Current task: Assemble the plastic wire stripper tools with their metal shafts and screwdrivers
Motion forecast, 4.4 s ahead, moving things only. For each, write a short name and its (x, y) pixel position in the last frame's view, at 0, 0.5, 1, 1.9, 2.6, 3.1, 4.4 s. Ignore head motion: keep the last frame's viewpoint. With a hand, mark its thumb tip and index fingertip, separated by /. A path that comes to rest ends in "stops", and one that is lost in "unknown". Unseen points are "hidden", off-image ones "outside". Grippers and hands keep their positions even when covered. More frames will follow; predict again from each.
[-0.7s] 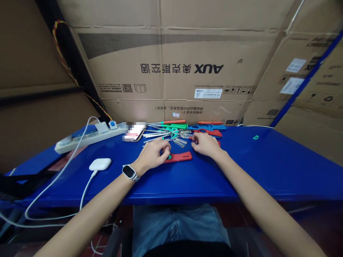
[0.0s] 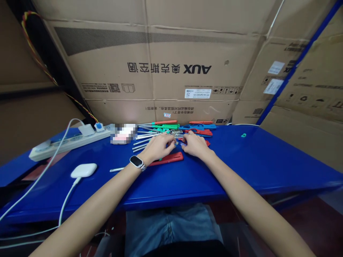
red and teal long-neck lighter: (164, 159) (164, 159) (164, 159) (166, 159) (156, 155) (156, 155) (159, 154)
small red-handled screwdriver: (183, 142) (182, 140) (165, 134) (175, 131) (174, 132) (173, 132) (170, 135)
left hand: (173, 142)/(175, 144) (169, 139)/(171, 142) (160, 142)/(159, 146) (171, 160)/(168, 155) (166, 150)/(165, 147) (165, 148)/(164, 151) (170, 155)/(168, 152)
right hand: (184, 145)/(184, 143) (178, 127)/(181, 132) (163, 128)/(168, 130) (173, 123)/(176, 128) (172, 123)/(175, 128) (172, 122)/(175, 128) (167, 129)/(171, 135)

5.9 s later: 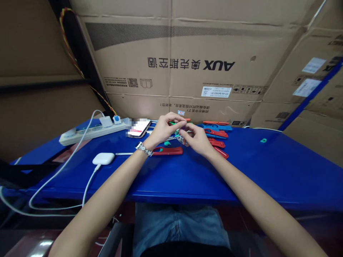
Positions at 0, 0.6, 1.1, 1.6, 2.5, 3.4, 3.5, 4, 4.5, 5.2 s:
left hand: (186, 123)/(186, 124) (190, 122)/(185, 124) (189, 123)/(188, 120) (188, 125)/(193, 126) (192, 125)/(186, 125) (188, 125)/(190, 127) (186, 124)/(191, 125) (189, 126)/(190, 127) stops

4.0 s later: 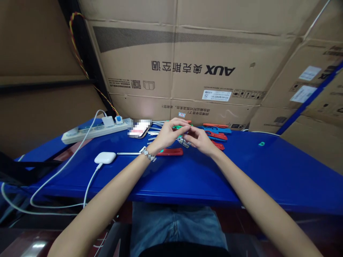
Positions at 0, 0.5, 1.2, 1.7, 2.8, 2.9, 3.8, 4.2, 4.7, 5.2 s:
red and teal long-neck lighter: (165, 152) (165, 152) (165, 152) (165, 152) (173, 150) stops
small red-handled screwdriver: (186, 131) (189, 131) (188, 131) (183, 133) (183, 135) (183, 135) (183, 135) (184, 134) (194, 143) (195, 159)
left hand: (191, 128)/(191, 128) (191, 127)/(188, 129) (191, 127)/(189, 129) (179, 144)/(179, 142) (180, 154)/(181, 149) (181, 154)/(181, 150) (182, 156)/(183, 152) (182, 156)/(182, 151) (181, 158)/(180, 151) (177, 156)/(175, 151)
right hand: (181, 136)/(181, 133) (179, 134)/(186, 135) (180, 133)/(186, 134) (182, 134)/(180, 135) (180, 135)/(189, 135) (180, 134)/(189, 135) (179, 132)/(191, 135) (180, 132)/(191, 135) (186, 131)/(196, 136) (188, 150)/(197, 156)

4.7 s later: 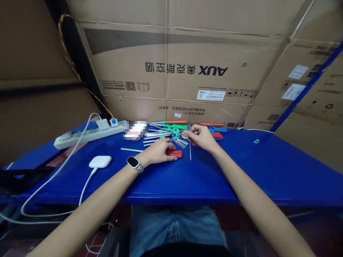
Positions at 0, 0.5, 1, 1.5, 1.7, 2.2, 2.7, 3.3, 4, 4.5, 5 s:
red and teal long-neck lighter: (170, 153) (169, 152) (176, 144) (184, 116) (177, 117) (176, 119) (170, 123) stops
small red-handled screwdriver: (190, 143) (192, 159) stops
red plastic casing half: hidden hidden hidden (200, 139) (200, 139) (200, 139) (200, 139) (200, 139) (214, 141) (175, 149) (174, 154)
left hand: (178, 159)/(176, 152) (174, 157)/(172, 152) (179, 151)/(181, 145) (169, 138)/(178, 128) (168, 137)/(176, 129) (171, 127)/(172, 119) (171, 134)/(172, 134) (170, 137)/(171, 139) (200, 145)/(201, 140) (170, 155)/(171, 151) (167, 144)/(168, 145)
right hand: (181, 132)/(192, 136) (184, 150)/(194, 156) (178, 143)/(179, 146) (195, 113)/(193, 115) (187, 111)/(185, 113) (181, 116)/(185, 116) (190, 128)/(191, 133) (195, 136)/(191, 136) (204, 143)/(203, 140) (175, 155)/(176, 153) (189, 148)/(186, 145)

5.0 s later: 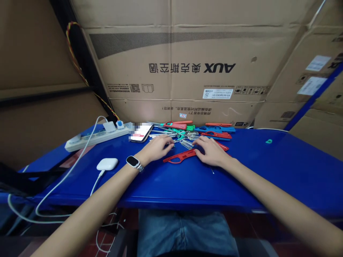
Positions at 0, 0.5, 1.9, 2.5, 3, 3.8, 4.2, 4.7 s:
metal shaft with wire: hidden (163, 144) (165, 144) (152, 154) (154, 150) (153, 149) (151, 149) (157, 148)
left hand: (173, 145)/(174, 146) (169, 132)/(172, 131) (175, 146)/(172, 146) (184, 148)/(184, 149) (182, 155)/(185, 155) (178, 152)/(180, 152) (175, 151)/(178, 151) (168, 151)/(168, 147)
right hand: (196, 149)/(193, 146) (181, 142)/(183, 143) (183, 140)/(188, 147) (182, 142)/(190, 148) (185, 150)/(187, 151) (184, 150)/(185, 149) (180, 149)/(186, 154) (180, 152)/(181, 154)

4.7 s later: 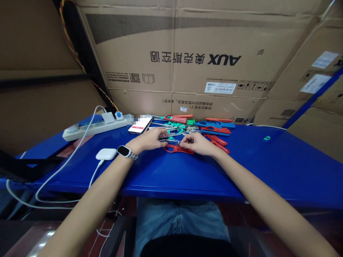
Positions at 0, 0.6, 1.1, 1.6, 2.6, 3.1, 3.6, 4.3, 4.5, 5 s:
metal shaft with wire: (156, 141) (153, 144) (154, 145) (148, 144) (144, 147) stops
left hand: (168, 144)/(168, 140) (165, 149)/(165, 147) (166, 150)/(166, 148) (176, 151)/(177, 149) (175, 150)/(176, 151) (174, 152)/(177, 152) (172, 151)/(173, 153) (174, 151)/(176, 151) (174, 147)/(175, 147) (176, 143)/(175, 143)

